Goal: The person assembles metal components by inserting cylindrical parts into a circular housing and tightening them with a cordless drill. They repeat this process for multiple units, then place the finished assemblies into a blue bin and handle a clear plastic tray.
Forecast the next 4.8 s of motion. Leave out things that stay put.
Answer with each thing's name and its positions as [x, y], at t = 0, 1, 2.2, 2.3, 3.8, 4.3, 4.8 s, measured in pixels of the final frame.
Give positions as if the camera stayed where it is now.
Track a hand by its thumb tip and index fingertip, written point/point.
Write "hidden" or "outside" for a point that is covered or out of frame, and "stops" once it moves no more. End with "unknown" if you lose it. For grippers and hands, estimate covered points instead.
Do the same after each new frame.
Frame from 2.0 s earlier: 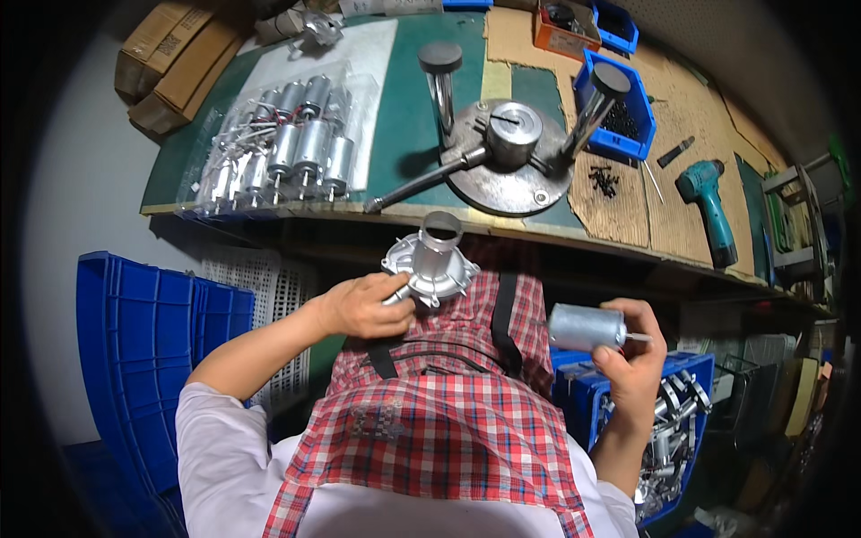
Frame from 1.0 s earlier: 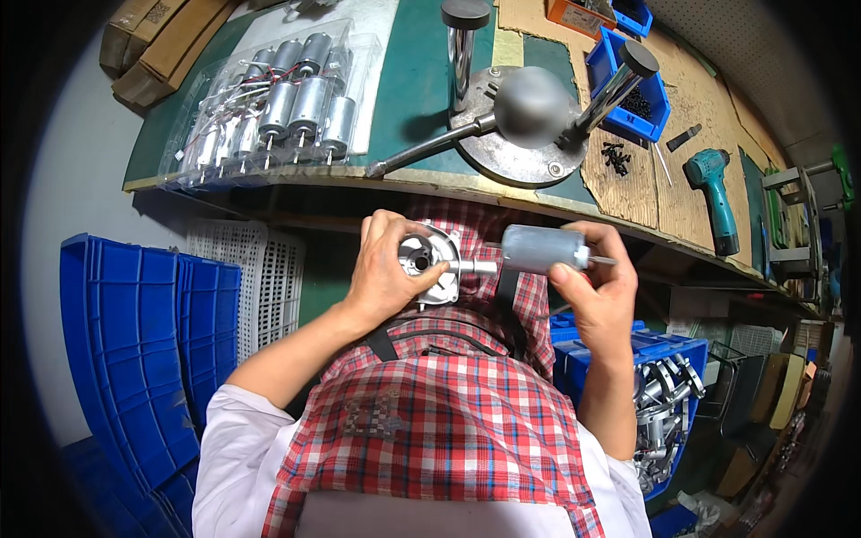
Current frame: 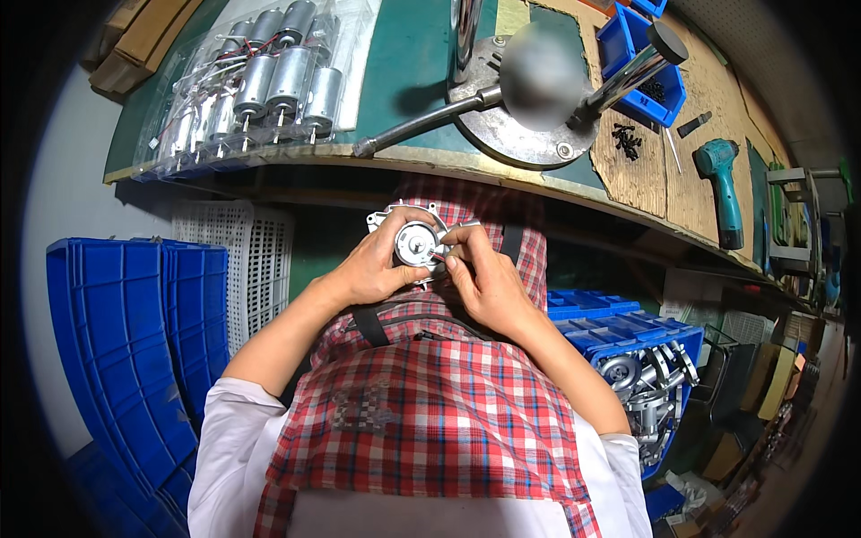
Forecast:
round aluminium housing with spout: [401, 229] [482, 231] [450, 215] [463, 217] [476, 214] [476, 214] hidden
left hand: [426, 277]/[429, 222] [495, 224]/[495, 181] [485, 209]/[480, 177] [486, 209]/[482, 177] [487, 230]/[481, 194] [502, 241]/[490, 208] unknown
right hand: [450, 264]/[453, 238] [504, 235]/[485, 217] [617, 153]/[620, 148] [617, 152]/[621, 147] [573, 173]/[570, 164] [499, 216]/[508, 209] [626, 125]/[624, 119]

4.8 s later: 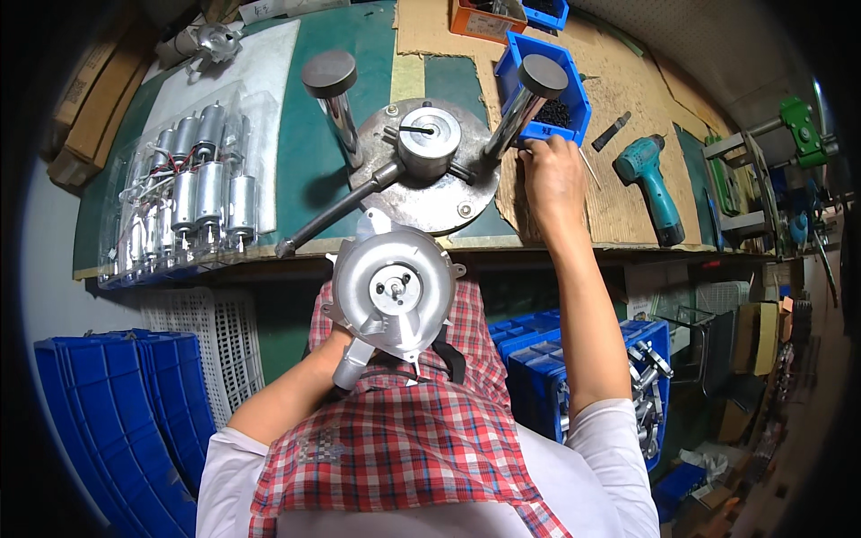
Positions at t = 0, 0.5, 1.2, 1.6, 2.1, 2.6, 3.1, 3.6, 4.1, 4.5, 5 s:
round aluminium housing with spout: hidden hidden [361, 307] [330, 314] [336, 315] [336, 315] [339, 316] [340, 312] stops
teal cordless drill: [650, 180] [650, 180] [650, 180] [650, 165] [493, 357] [460, 347] [463, 345] [453, 349] [443, 350] [443, 348] [446, 358]
right hand: [535, 157]/[533, 151] [435, 290]/[437, 276] [531, 269]/[529, 225] [651, 184]/[670, 169] [484, 391]/[479, 360] [456, 384]/[453, 361] [457, 384]/[451, 357] [450, 390]/[444, 366] [444, 382]/[434, 335] [443, 379]/[437, 354] [449, 393]/[440, 350]

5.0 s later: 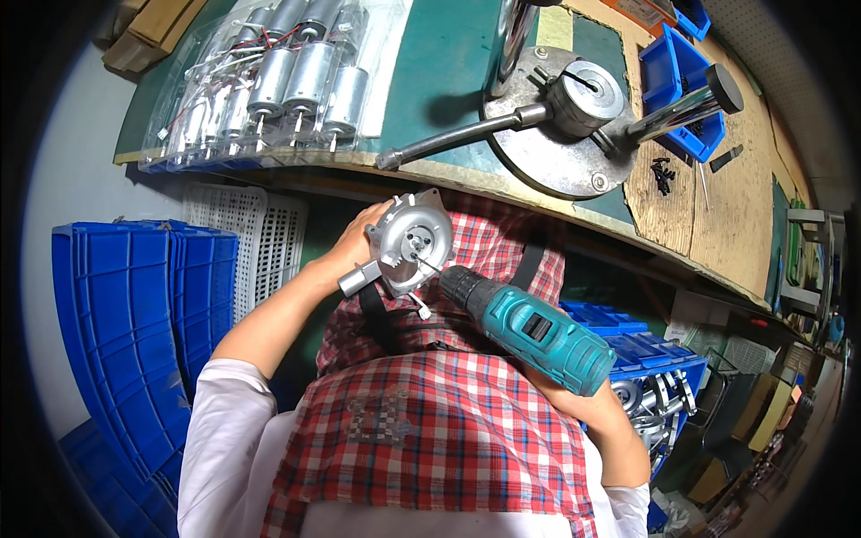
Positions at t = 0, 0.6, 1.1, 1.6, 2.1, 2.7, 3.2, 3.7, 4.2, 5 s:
round aluminium housing with spout: [413, 242] [416, 240] [471, 268] [729, 77] [670, 53] [656, 47] [653, 50] [643, 47] [639, 47] [648, 47]
teal cordless drill: [533, 331] [530, 329] [759, 346] [726, 198] [721, 194] [743, 226] stops
steel fixture lever: [459, 137] [459, 137] [459, 137] hidden hidden hidden hidden [571, 194] [525, 179] [666, 202]
small black screw: hidden hidden [441, 232] [618, 30] [591, 21] hidden hidden hidden hidden hidden
small black screw: hidden hidden [408, 216] [588, 17] [563, 16] hidden hidden hidden hidden hidden
small black screw: hidden hidden [411, 255] [605, 46] [580, 37] hidden hidden hidden hidden hidden
left hand: [405, 243]/[408, 207] [400, 242]/[401, 199] [415, 217]/[434, 187] [597, 88]/[613, 49] [590, 71]/[589, 37] [575, 104]/[575, 61] [602, 109]/[601, 70] [601, 104]/[597, 72] [592, 102]/[589, 72] [607, 110]/[607, 76]
right hand: [519, 367]/[526, 320] [516, 359]/[527, 305] [714, 361]/[731, 315] [720, 223]/[748, 193] [719, 226]/[744, 194] [446, 203]/[440, 193] [420, 177]/[420, 170] [534, 240]/[528, 232] [467, 214]/[447, 210] [687, 221]/[697, 203]

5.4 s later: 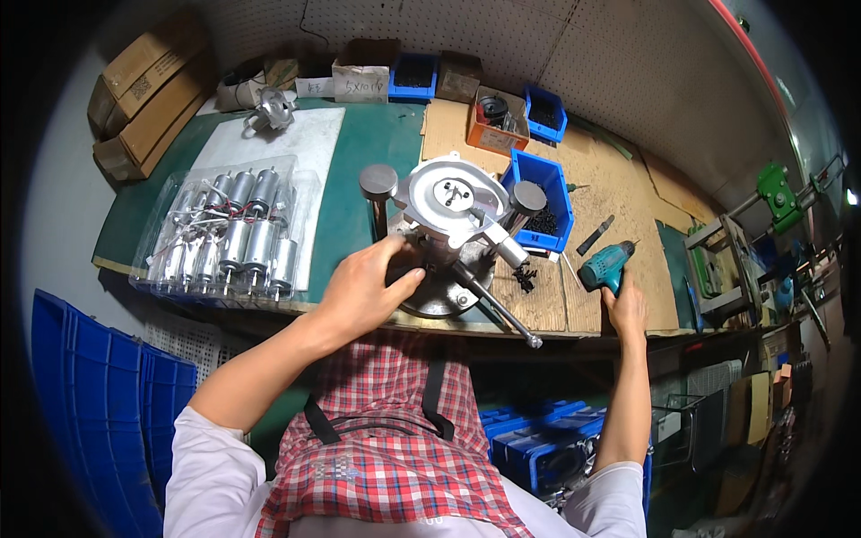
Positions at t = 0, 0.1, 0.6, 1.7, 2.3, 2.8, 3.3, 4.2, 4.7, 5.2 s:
teal cordless drill: [608, 269] [622, 264] [612, 80] [525, 49] [515, 50] [528, 52] [524, 44] [548, 57] [543, 68] [541, 74]
left hand: [415, 270]/[408, 253] [406, 257]/[405, 245] [578, 168]/[567, 103] [537, 135]/[516, 96] [531, 127]/[503, 92] [526, 131]/[499, 92] [516, 115]/[489, 82] [573, 67]/[547, 28] [544, 142]/[527, 86] [538, 149]/[527, 122]
right hand: [607, 291]/[628, 268] [619, 284]/[636, 266] [631, 150]/[631, 111] [572, 94]/[578, 33] [568, 86]/[567, 30] [572, 91]/[573, 29] [533, 74]/[534, 4] [554, 47]/outside [563, 88]/[582, 5] [591, 100]/[612, 43]

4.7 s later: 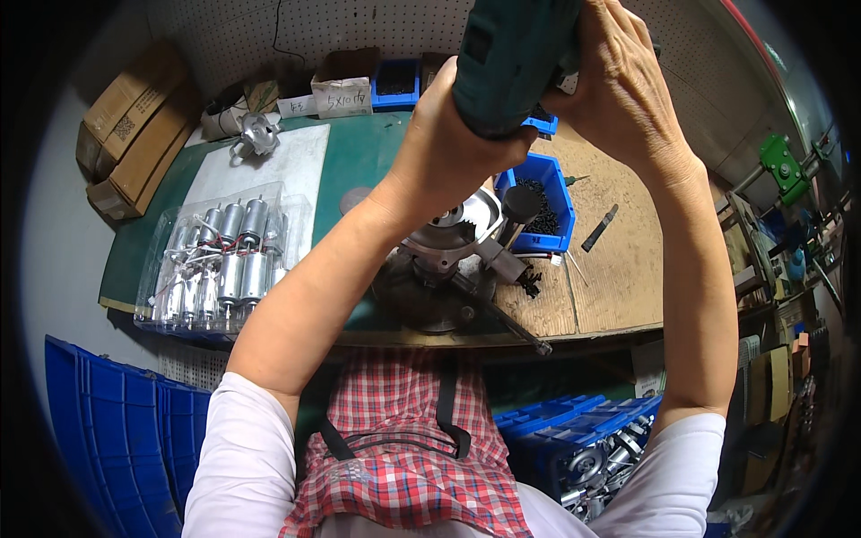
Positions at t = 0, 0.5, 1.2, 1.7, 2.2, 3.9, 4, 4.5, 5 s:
teal cordless drill: [515, 61] [513, 68] [513, 69] [543, 39] [505, 61] [477, 62] [479, 64] [487, 64] [600, 122]
left hand: [529, 142]/[503, 82] [522, 151]/[508, 122] [521, 142]/[500, 103] [538, 109]/[511, 67] [509, 140]/[485, 101] [501, 161]/[477, 118] [501, 162]/[476, 117] [497, 159]/[472, 104] [483, 119]/[499, 49]
right hand: [543, 79]/outside [576, 89]/[589, 21] [572, 85]/[583, 26] [564, 68]/outside [544, 106]/[555, 9] [545, 90]/[548, 21] [535, 92]/[543, 9] [541, 76]/outside [624, 117]/[635, 56]

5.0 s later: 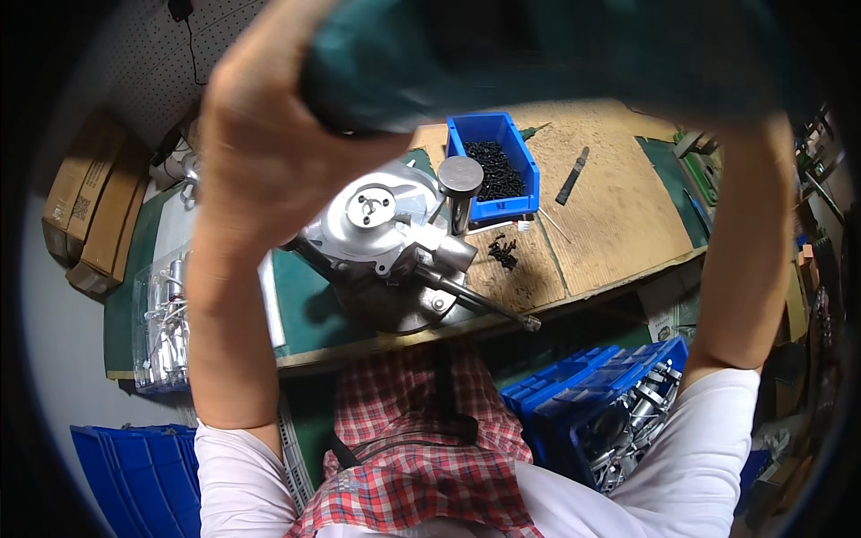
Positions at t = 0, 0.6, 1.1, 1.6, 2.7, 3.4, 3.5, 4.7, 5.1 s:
round aluminium housing with spout: [373, 215] [373, 215] [373, 215] [360, 220] [532, 385] [644, 472] [645, 457] hidden hidden
teal cordless drill: [498, 56] [587, 196] [591, 194] [614, 210] stops
steel fixture lever: [478, 300] [444, 301] [380, 334] [310, 330] [310, 330] [310, 330] [310, 330] [310, 330] hidden
round aluminium housing with spout: [190, 185] [190, 185] [190, 185] [190, 185] [190, 185] [190, 185] [190, 185] [184, 156] [238, 422]
left hand: [360, 103]/[344, 18] [522, 350]/[530, 323] [406, 402]/[404, 393] [387, 282]/[376, 275] [480, 429]/[493, 396] [383, 365]/[381, 303] [372, 358]/[372, 297] [179, 174]/[172, 165] [229, 395]/[206, 378]
right hand: [549, 46]/outside [596, 215]/[600, 176] [598, 211]/[597, 173] [379, 299]/[388, 300] [486, 411]/[499, 368] [640, 479]/[640, 471] [647, 475]/[646, 468] [606, 363]/[593, 343] [429, 407]/[417, 308]

